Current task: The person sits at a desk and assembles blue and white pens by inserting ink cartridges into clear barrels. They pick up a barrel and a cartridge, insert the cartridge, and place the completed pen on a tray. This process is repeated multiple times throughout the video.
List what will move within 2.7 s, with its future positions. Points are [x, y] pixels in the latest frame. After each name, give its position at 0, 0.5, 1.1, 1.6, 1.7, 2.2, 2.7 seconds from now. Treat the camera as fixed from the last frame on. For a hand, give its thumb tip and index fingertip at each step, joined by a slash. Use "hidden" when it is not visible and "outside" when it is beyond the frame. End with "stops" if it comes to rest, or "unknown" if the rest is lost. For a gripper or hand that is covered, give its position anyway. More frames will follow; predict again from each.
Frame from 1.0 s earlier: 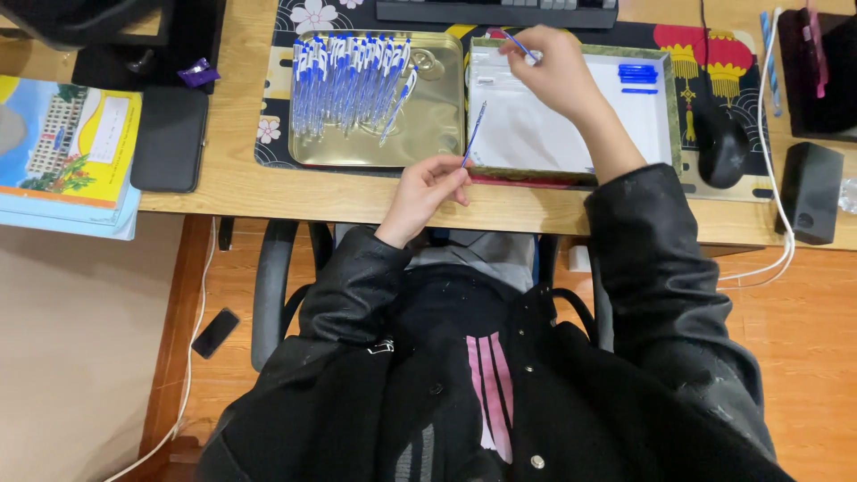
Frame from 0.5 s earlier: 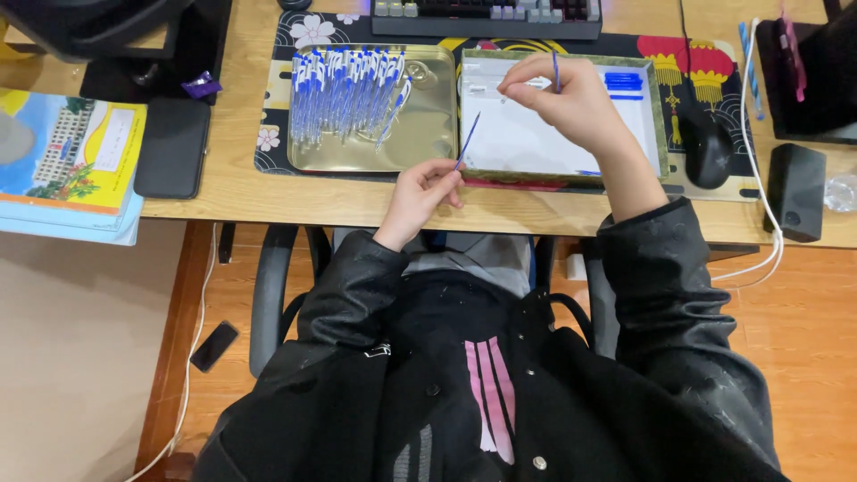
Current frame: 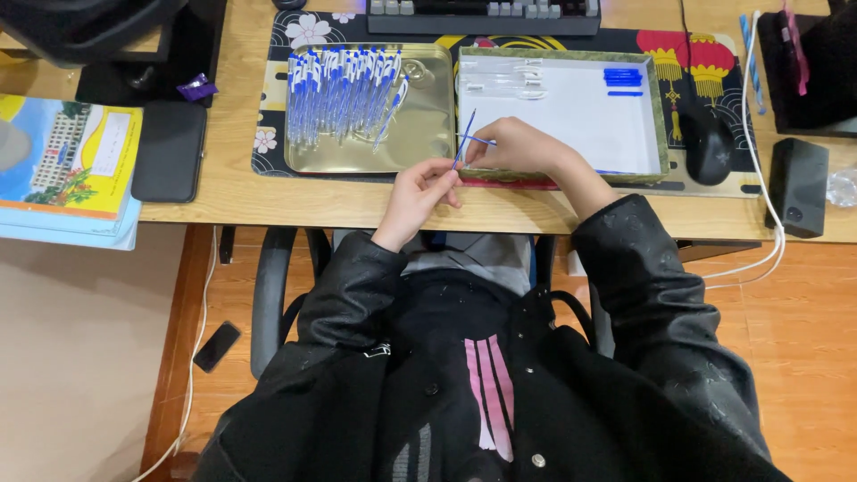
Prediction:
thin blue ink cartridge: [465, 138] [465, 138] [452, 141] [591, 118] [610, 133] [606, 173] [605, 172]
blue and white pen piece: [478, 139] [480, 136] [479, 143] [601, 113] [617, 123] [622, 153] [626, 152]
right hand: [473, 171]/[469, 165] [472, 169]/[469, 154] [463, 145]/[451, 143] [589, 124]/[587, 119] [604, 137]/[608, 135] [614, 169]/[617, 175] [610, 159]/[626, 174]

